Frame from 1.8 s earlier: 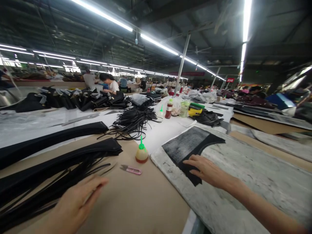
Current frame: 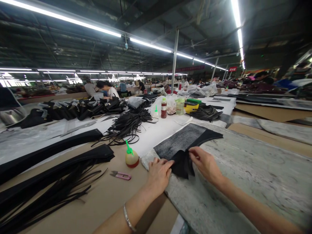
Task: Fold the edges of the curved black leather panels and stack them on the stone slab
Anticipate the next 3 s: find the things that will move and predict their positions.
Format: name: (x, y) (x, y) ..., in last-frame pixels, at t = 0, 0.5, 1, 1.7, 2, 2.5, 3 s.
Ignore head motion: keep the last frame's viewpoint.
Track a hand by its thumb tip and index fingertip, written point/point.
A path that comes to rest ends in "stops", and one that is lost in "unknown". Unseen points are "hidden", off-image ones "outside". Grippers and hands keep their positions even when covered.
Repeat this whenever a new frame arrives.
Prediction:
curved black leather panel: (194, 146) hidden hidden (132, 209) outside outside outside
left hand: (170, 170)/(174, 162) (174, 174)/(179, 169) (179, 171)/(178, 169) outside unknown

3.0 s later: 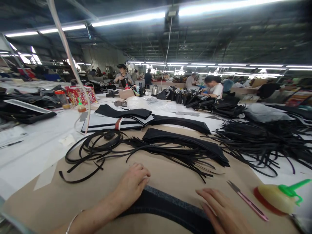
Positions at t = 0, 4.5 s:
curved black leather panel: (171, 208) (175, 216)
right hand: (197, 193)/(189, 183) (255, 230)/outside

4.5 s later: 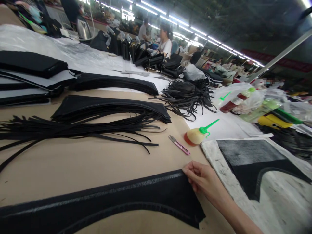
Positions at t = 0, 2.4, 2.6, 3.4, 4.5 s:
curved black leather panel: (117, 197) (117, 196) (124, 195) (108, 202) (99, 204)
thin black strip: (112, 187) (120, 184) (125, 183) (111, 189) (102, 191)

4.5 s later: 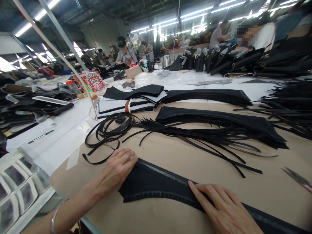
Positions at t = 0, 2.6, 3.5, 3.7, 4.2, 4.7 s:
curved black leather panel: (195, 194) (193, 192) (184, 187) stops
thin black strip: (196, 185) (195, 183) (187, 180) (187, 180) hidden hidden
left hand: (134, 163)/(142, 161) (133, 157)/(137, 156) (131, 158)/(136, 162) (131, 157)/(136, 162) (131, 164)/(136, 166) (124, 161)/(132, 162)

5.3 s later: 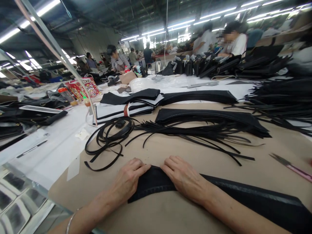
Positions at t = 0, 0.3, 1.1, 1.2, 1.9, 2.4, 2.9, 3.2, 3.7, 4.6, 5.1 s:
curved black leather panel: (197, 183) (194, 184) (203, 187) (204, 188) (204, 188) (208, 188) (218, 191) (220, 192) (218, 190) (218, 190) (217, 193)
left hand: (140, 170)/(152, 167) (142, 172)/(156, 168) (150, 174)/(166, 170) (150, 173)/(166, 170) (175, 184)/(194, 176) (179, 184)/(199, 179) (200, 189)/(222, 185) (206, 192)/(225, 187) (204, 191)/(221, 187) (233, 199)/(253, 195) (248, 203)/(265, 199)
right hand: (168, 173)/(165, 175) (174, 175)/(169, 175) (191, 181)/(181, 176) (192, 181)/(184, 176) (203, 183)/(202, 184) (226, 192)/(223, 193) (232, 193)/(228, 193) (239, 195)/(235, 195) (261, 202)/(251, 199) (291, 210)/(269, 203) (294, 212)/(272, 203)

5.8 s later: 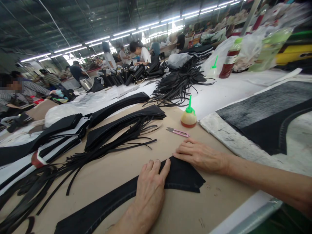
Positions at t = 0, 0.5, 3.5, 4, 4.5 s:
curved black leather panel: (134, 187) (133, 187) (120, 122) (119, 114) (129, 114)
right hand: (181, 157)/(174, 159) (192, 154)/(175, 151) (145, 101)/(147, 101) (149, 119)/(144, 112) (271, 135)/(254, 127)

